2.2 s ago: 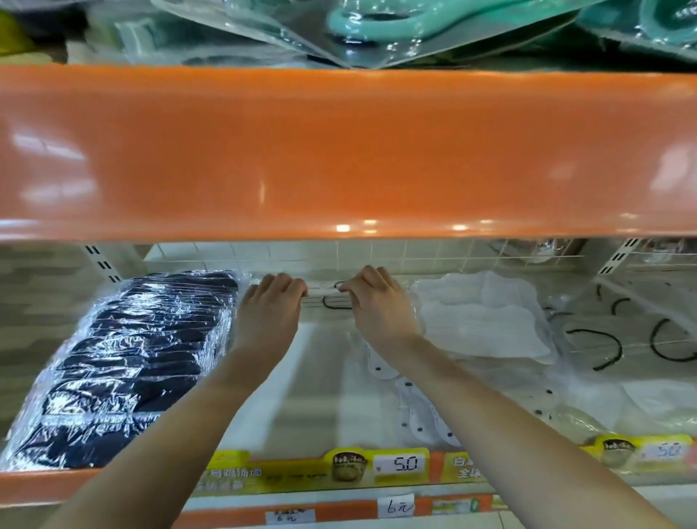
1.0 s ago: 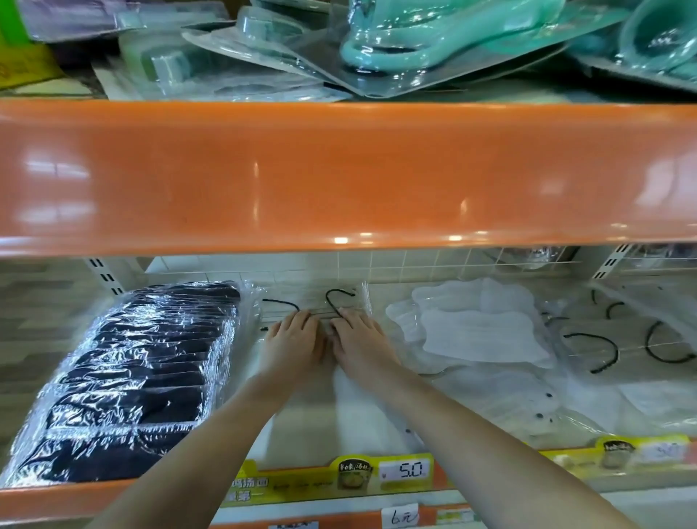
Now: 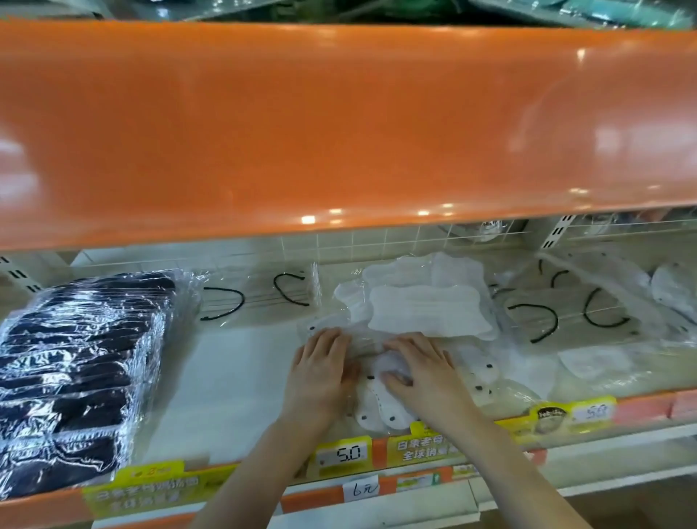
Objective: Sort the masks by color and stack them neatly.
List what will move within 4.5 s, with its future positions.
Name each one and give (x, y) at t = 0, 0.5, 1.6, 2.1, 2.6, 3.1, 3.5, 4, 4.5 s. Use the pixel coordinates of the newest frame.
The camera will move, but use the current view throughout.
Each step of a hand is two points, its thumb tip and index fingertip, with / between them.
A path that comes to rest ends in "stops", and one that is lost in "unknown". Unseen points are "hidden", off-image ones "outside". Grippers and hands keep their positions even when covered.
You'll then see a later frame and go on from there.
gray mask in clear wrapper: (376, 360) (369, 350) (296, 344) (277, 312) (260, 304) (251, 304) (251, 302) (257, 304) (257, 304)
left hand: (360, 360)/(350, 333) (360, 365)/(357, 359) (233, 325)/(230, 306) (237, 338)/(243, 324) (259, 344)/(251, 339) (249, 338)/(241, 333) (257, 329)/(249, 338) (343, 322)/(347, 301) (438, 396)/(410, 374)
right hand: (384, 375)/(380, 346) (376, 370)/(378, 336) (375, 312)/(365, 309) (351, 291)/(339, 286) (321, 280)/(313, 273) (275, 330)/(278, 314) (275, 335)/(273, 320) (361, 329)/(353, 316) (433, 374)/(420, 342)

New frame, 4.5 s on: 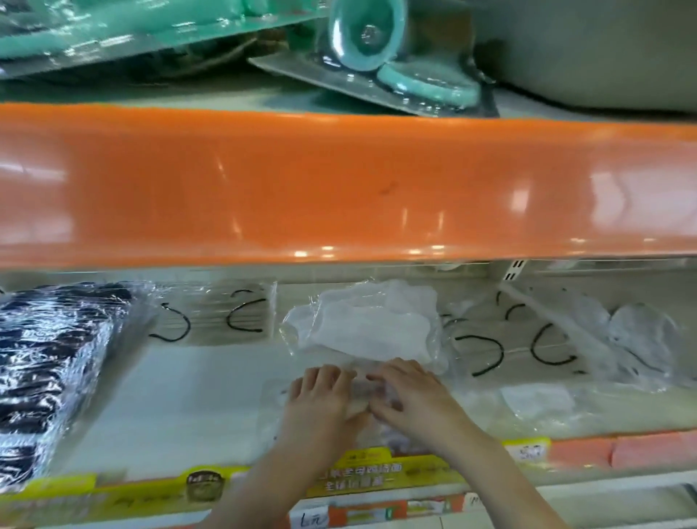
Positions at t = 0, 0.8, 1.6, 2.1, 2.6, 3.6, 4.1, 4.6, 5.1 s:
gray mask in clear wrapper: (365, 384) (381, 391) (359, 348) (348, 353) (348, 359) (229, 319) (202, 326) (199, 324) (196, 327)
gray mask in clear wrapper: hidden hidden (378, 378) (379, 397) (366, 394) stops
left hand: (370, 425)/(350, 400) (379, 412)/(371, 384) (304, 355)/(314, 341) (299, 363)/(306, 354) (296, 359)/(303, 344) (197, 323)/(203, 319) (182, 353)/(188, 350) (192, 361)/(196, 360) (204, 363)/(213, 366)
right hand: (365, 402)/(361, 368) (386, 397)/(384, 394) (405, 385)/(420, 346) (435, 358)/(425, 337) (389, 375)/(381, 362) (264, 335)/(247, 328) (239, 344)/(230, 332) (223, 351)/(227, 342) (232, 357)/(237, 337)

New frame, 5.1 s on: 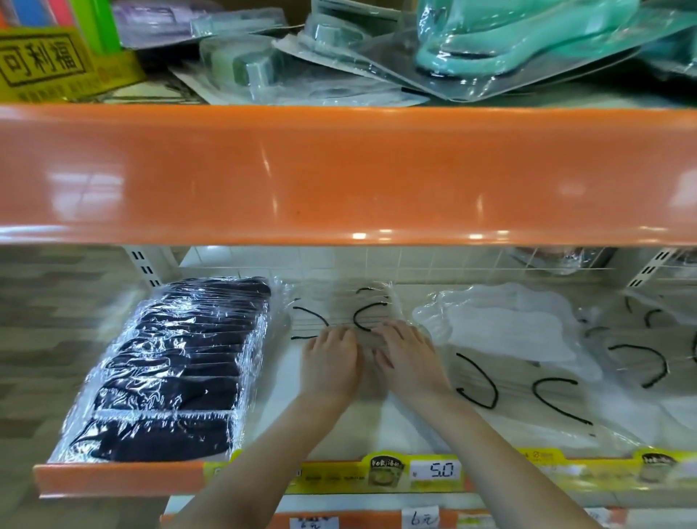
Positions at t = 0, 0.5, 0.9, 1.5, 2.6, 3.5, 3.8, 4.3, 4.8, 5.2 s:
gray mask in clear wrapper: (516, 392) (516, 392) (518, 392) (529, 392) (346, 340) (341, 331) (339, 330) (346, 334) stops
left hand: (354, 354)/(353, 359) (481, 408)/(468, 395) (484, 413)/(471, 394) (486, 371)/(461, 353) (298, 348)/(318, 313) (337, 358)/(342, 355) (353, 361)/(338, 357) (412, 360)/(405, 351) (535, 383)/(523, 373) (615, 395)/(606, 384)
right hand: (375, 350)/(373, 332) (491, 404)/(488, 369) (492, 421)/(496, 388) (538, 407)/(533, 396) (393, 357)/(372, 350) (376, 364)/(372, 350) (373, 354)/(371, 323) (427, 357)/(415, 322) (552, 381)/(543, 367) (614, 409)/(635, 373)

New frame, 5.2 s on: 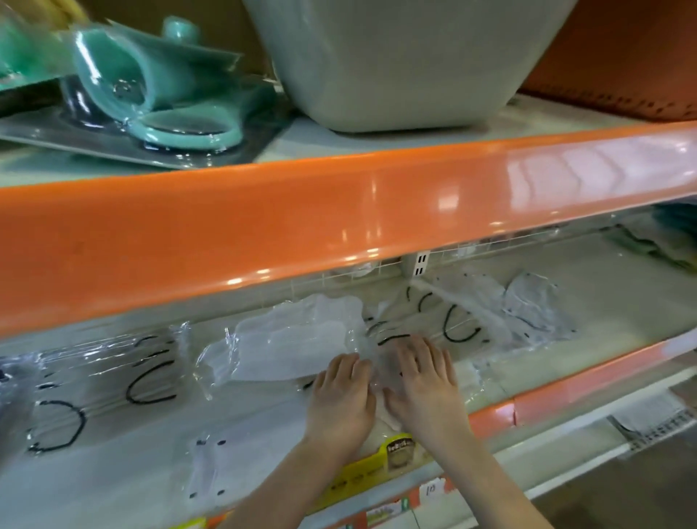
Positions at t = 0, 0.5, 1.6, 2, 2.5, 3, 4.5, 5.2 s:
gray mask in clear wrapper: (428, 335) (434, 336) (344, 377) (285, 388) (263, 373) (187, 393) (92, 403) (97, 393)
gray mask in clear wrapper: hidden hidden (346, 363) (283, 368) (285, 397) (291, 389) stops
left hand: (368, 392)/(371, 380) (377, 387)/(376, 364) (293, 382)/(294, 359) (223, 396)/(221, 367) (237, 385)/(221, 340) (157, 407)/(167, 398) (67, 471)/(86, 437) (171, 449)/(176, 422)
right hand: (388, 399)/(403, 359) (404, 364)/(412, 351) (334, 419)/(321, 395) (304, 414)/(293, 386) (301, 377)/(290, 373) (230, 391)/(216, 387) (158, 447)/(135, 415) (187, 403)/(177, 372)

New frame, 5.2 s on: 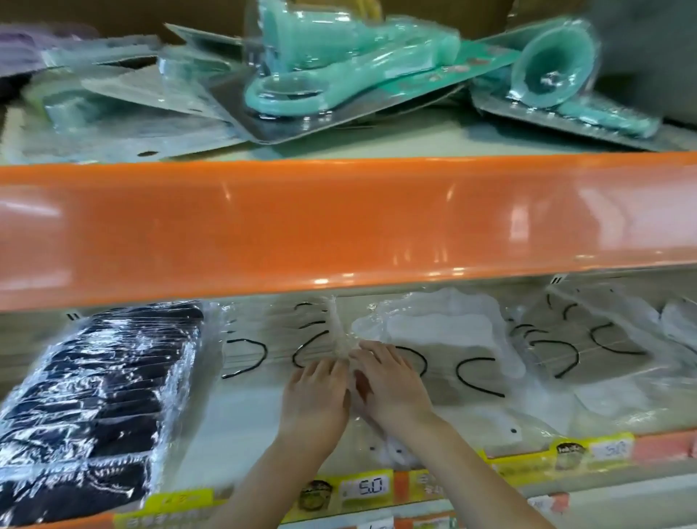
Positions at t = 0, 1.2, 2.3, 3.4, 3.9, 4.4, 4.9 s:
gray mask in clear wrapper: (442, 371) (442, 377) (305, 357) (275, 358) (278, 358) (278, 348) (278, 348)
left hand: (342, 405)/(345, 382) (416, 396)/(414, 393) (267, 374)/(279, 361) (271, 393)/(265, 386) (300, 388)/(305, 375) (384, 394)/(387, 384) (431, 414)/(414, 386)
right hand: (357, 367)/(346, 338) (473, 394)/(463, 394) (338, 366)/(333, 361) (288, 396)/(291, 386) (320, 385)/(311, 359) (421, 389)/(415, 379) (438, 407)/(435, 365)

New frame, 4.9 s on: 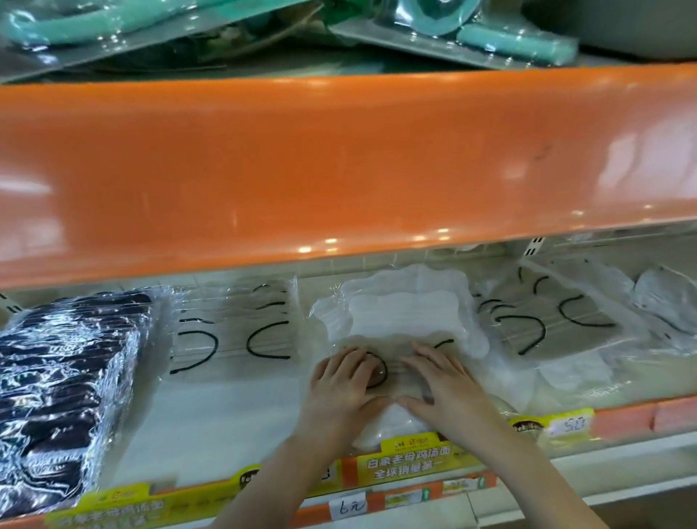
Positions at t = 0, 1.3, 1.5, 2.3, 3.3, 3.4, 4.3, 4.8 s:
gray mask in clear wrapper: (407, 366) (292, 343) (247, 348) (236, 353) stops
left hand: (388, 397)/(373, 368) (258, 352)/(265, 348) (212, 355)/(218, 356) (220, 405)/(233, 385) (393, 367)/(396, 364) (425, 364)/(426, 361) (554, 360)/(530, 317) (532, 303)/(514, 309)
right hand: (394, 390)/(395, 346) (323, 353)/(307, 341) (280, 363)/(262, 347) (236, 383)/(243, 370) (424, 361)/(417, 355) (453, 363)/(444, 356) (554, 356)/(550, 322) (573, 327)/(554, 308)

